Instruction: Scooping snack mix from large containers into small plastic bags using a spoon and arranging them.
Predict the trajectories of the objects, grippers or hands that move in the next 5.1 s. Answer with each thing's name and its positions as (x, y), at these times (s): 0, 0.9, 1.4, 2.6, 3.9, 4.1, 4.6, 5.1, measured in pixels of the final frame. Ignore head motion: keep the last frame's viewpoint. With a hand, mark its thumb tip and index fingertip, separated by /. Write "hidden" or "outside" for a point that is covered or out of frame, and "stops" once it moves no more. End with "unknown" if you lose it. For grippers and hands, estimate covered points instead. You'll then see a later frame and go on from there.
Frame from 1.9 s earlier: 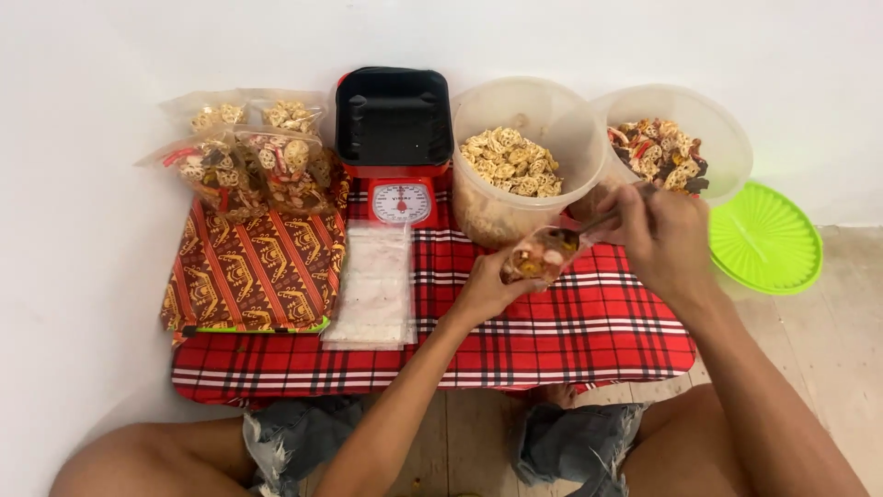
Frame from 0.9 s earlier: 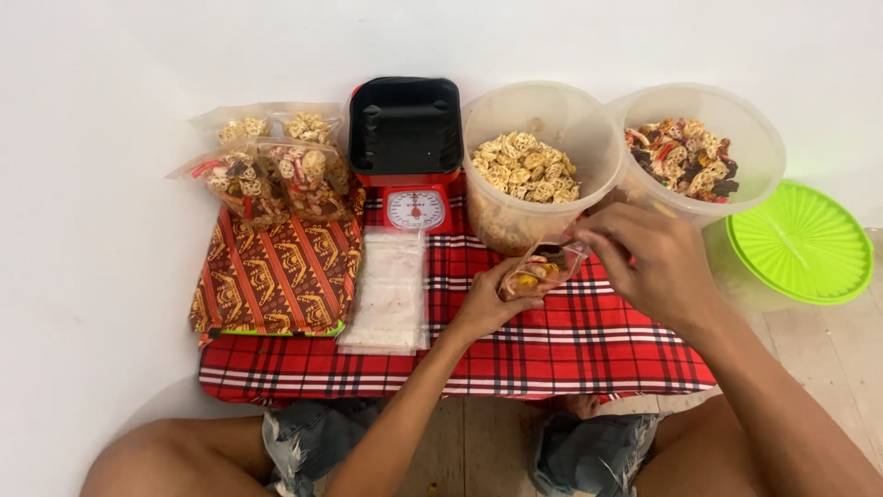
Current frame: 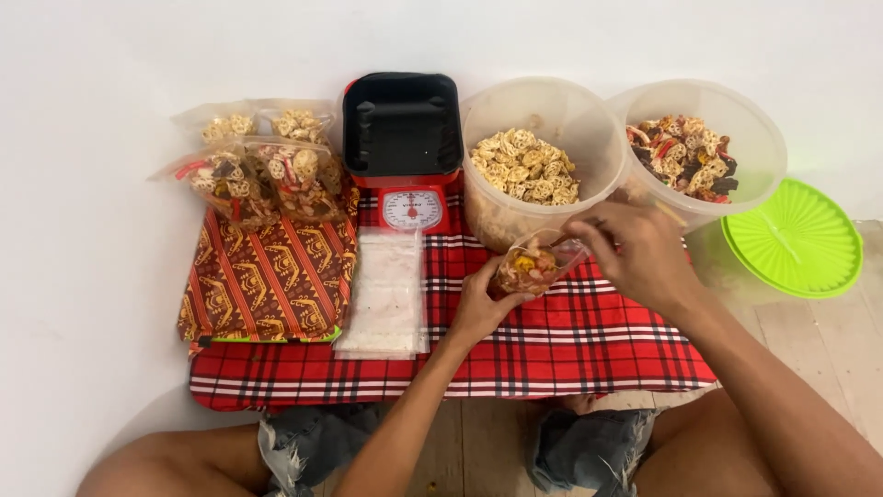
small clear plastic bag of snack mix: (535, 264) (532, 268) (540, 278) (532, 266) (527, 266) (530, 257) (511, 271) (538, 287)
metal spoon: (574, 236) (579, 236) (590, 244) (585, 235) (567, 236) (670, 176) (729, 201) (723, 203)
left hand: (532, 299)/(519, 262) (534, 305)/(516, 253) (535, 307)/(527, 259) (532, 298)/(523, 264) (565, 294)/(522, 235) (554, 277)/(519, 226) (519, 273)/(496, 231) (546, 290)/(544, 263)
right hand: (571, 226)/(573, 233) (596, 233)/(581, 223) (601, 218)/(603, 233) (604, 217)/(602, 211) (585, 242)/(582, 244) (779, 190)/(741, 203) (697, 196)/(740, 166) (560, 300)/(554, 256)

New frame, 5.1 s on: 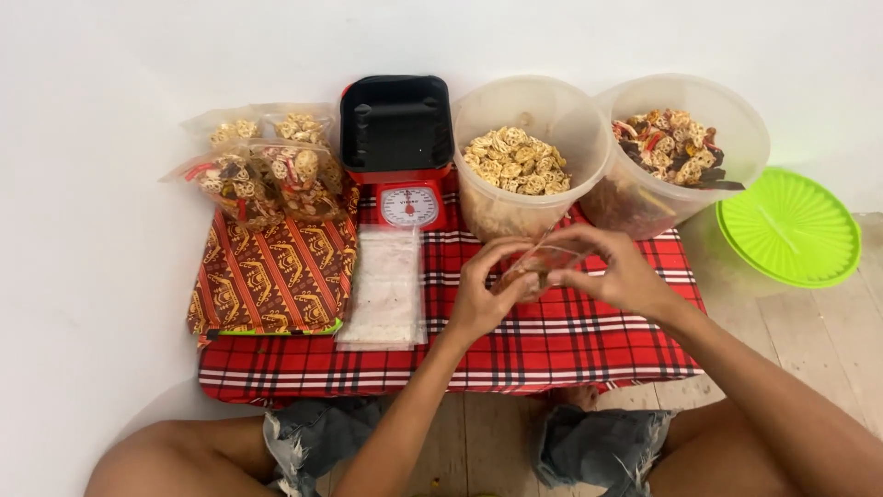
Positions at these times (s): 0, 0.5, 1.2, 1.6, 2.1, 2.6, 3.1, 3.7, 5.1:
small clear plastic bag of snack mix: (530, 271) (512, 274) (509, 259) (513, 259) (506, 256) (502, 251) (491, 251) (506, 249) (497, 244)
left hand: (537, 274)/(535, 247) (528, 263)/(522, 251) (540, 278)/(499, 217) (510, 286)/(502, 258) (493, 282)/(490, 262) (491, 285)/(479, 249) (497, 294)/(486, 274) (491, 278)/(487, 244) (480, 248)/(477, 222)
right hand: (551, 282)/(544, 240) (533, 261)/(527, 248) (532, 266)/(527, 250) (517, 284)/(519, 250) (506, 286)/(508, 246) (515, 290)/(514, 257) (511, 292)/(517, 257) (516, 279)/(522, 253) (529, 239)/(519, 229)

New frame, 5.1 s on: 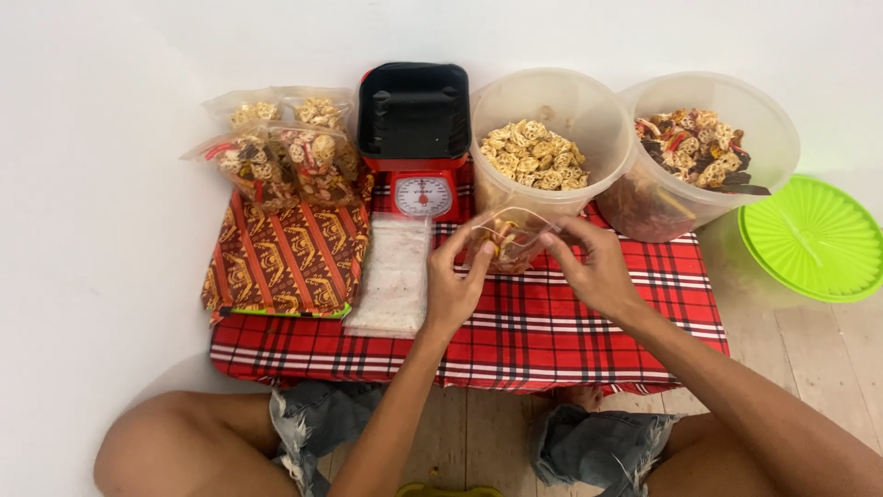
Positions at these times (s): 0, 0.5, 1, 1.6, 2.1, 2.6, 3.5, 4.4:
small clear plastic bag of snack mix: (510, 240) (517, 247) (519, 247) (492, 235) (447, 148) (438, 65) (435, 67) (445, 54)
left hand: (493, 243)/(491, 217) (493, 247)/(497, 225) (521, 252)/(513, 218) (494, 263)/(464, 221) (444, 194)/(417, 136) (429, 122)/(390, 53) (417, 117)/(391, 71) (438, 95)/(418, 54)
right hand: (543, 237)/(533, 226) (540, 243)/(535, 228) (523, 258)/(525, 223) (506, 279)/(508, 237) (469, 193)/(472, 172) (460, 86)/(463, 60) (479, 95)/(498, 56) (464, 57)/(474, 46)

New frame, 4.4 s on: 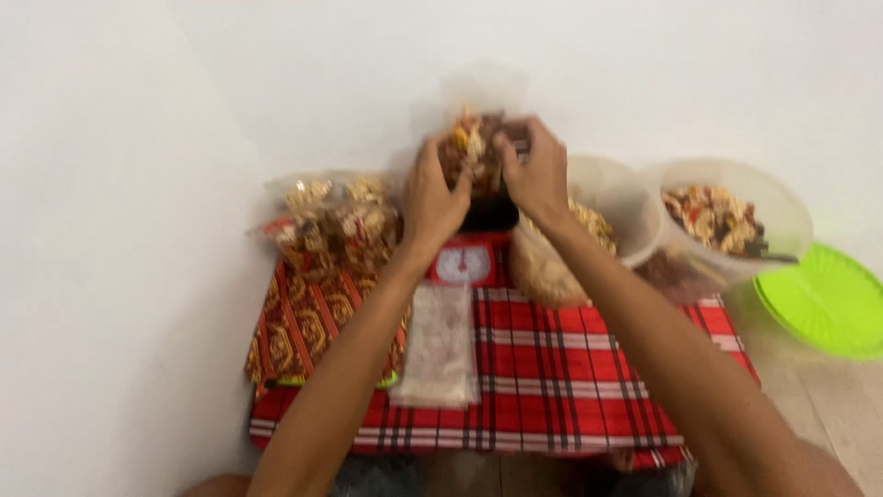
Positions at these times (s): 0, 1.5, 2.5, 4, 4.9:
small clear plastic bag of snack mix: (477, 138) (595, 317) (616, 333) (609, 329) (603, 321)
metal spoon: (767, 255) (773, 253) (810, 234) (684, 301) (663, 316)
left hand: (471, 174)/(452, 139) (611, 345)/(588, 295) (620, 365)/(615, 315) (611, 356)/(593, 311) (610, 350)/(589, 312)
right hand: (495, 141)/(503, 131) (781, 266)/(775, 255) (860, 225)/(836, 225) (672, 290)/(668, 302) (657, 312)/(658, 318)

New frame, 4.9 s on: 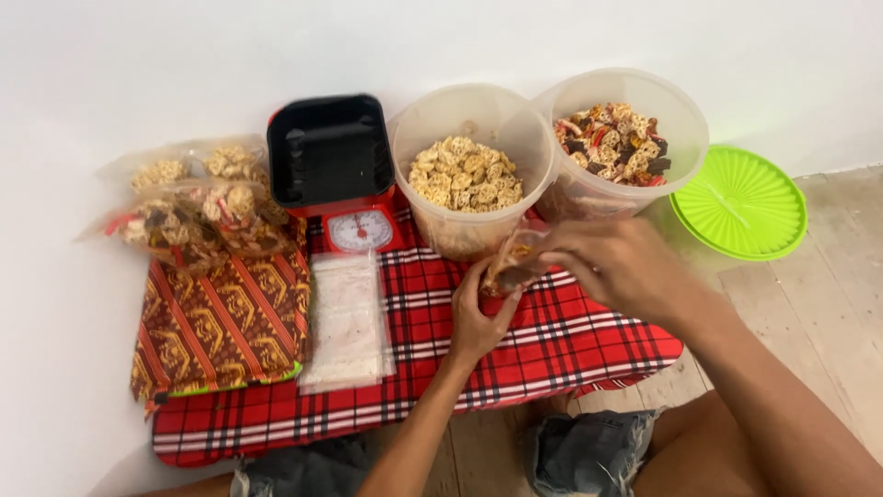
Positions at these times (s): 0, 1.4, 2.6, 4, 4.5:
metal spoon: (537, 262) (679, 152) (558, 239) (684, 157) (672, 154)
left hand: (522, 293)/(499, 258) (529, 302)/(502, 264) (533, 302)/(507, 271) (535, 309)/(517, 277) (534, 309)/(516, 276)
right hand: (546, 254)/(551, 259) (730, 133)/(710, 134) (569, 228)/(557, 234) (729, 139)/(710, 147) (724, 132)/(704, 138)

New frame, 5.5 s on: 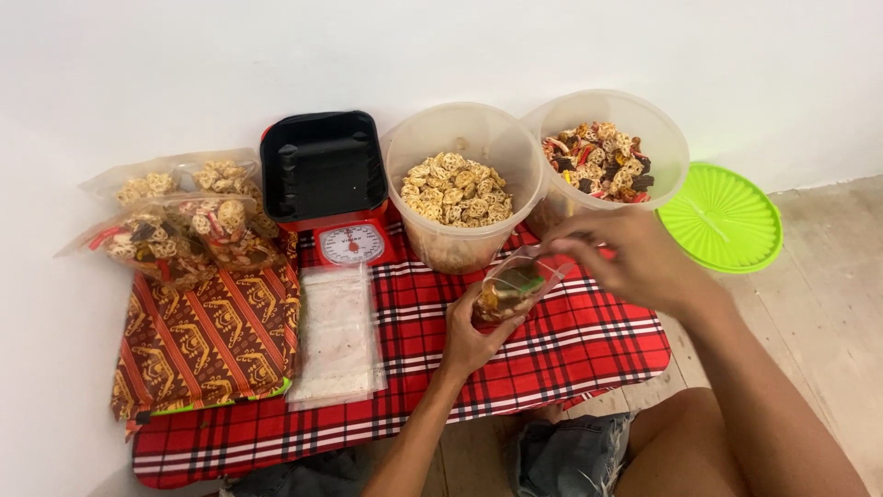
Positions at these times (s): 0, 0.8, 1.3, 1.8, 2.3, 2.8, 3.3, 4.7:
small clear plastic bag of snack mix: (513, 289) (519, 284) (518, 286) (516, 285) (513, 283) (520, 282) (521, 282) (536, 273)
metal spoon: (549, 250) (658, 182) (668, 167) (575, 226) (551, 246) (663, 162) (663, 175) (572, 249)
left hand: (526, 317)/(507, 287) (526, 315)/(510, 284) (524, 317)/(510, 285) (524, 316)/(507, 283) (523, 315)/(506, 286) (524, 314)/(509, 280) (527, 314)/(514, 281) (567, 295)/(524, 229)
right hand: (559, 240)/(548, 248) (687, 159)/(669, 174) (715, 148)/(698, 154) (606, 214)/(593, 210) (581, 226)/(563, 237) (687, 140)/(676, 149) (708, 154)/(689, 163) (597, 236)/(582, 238)

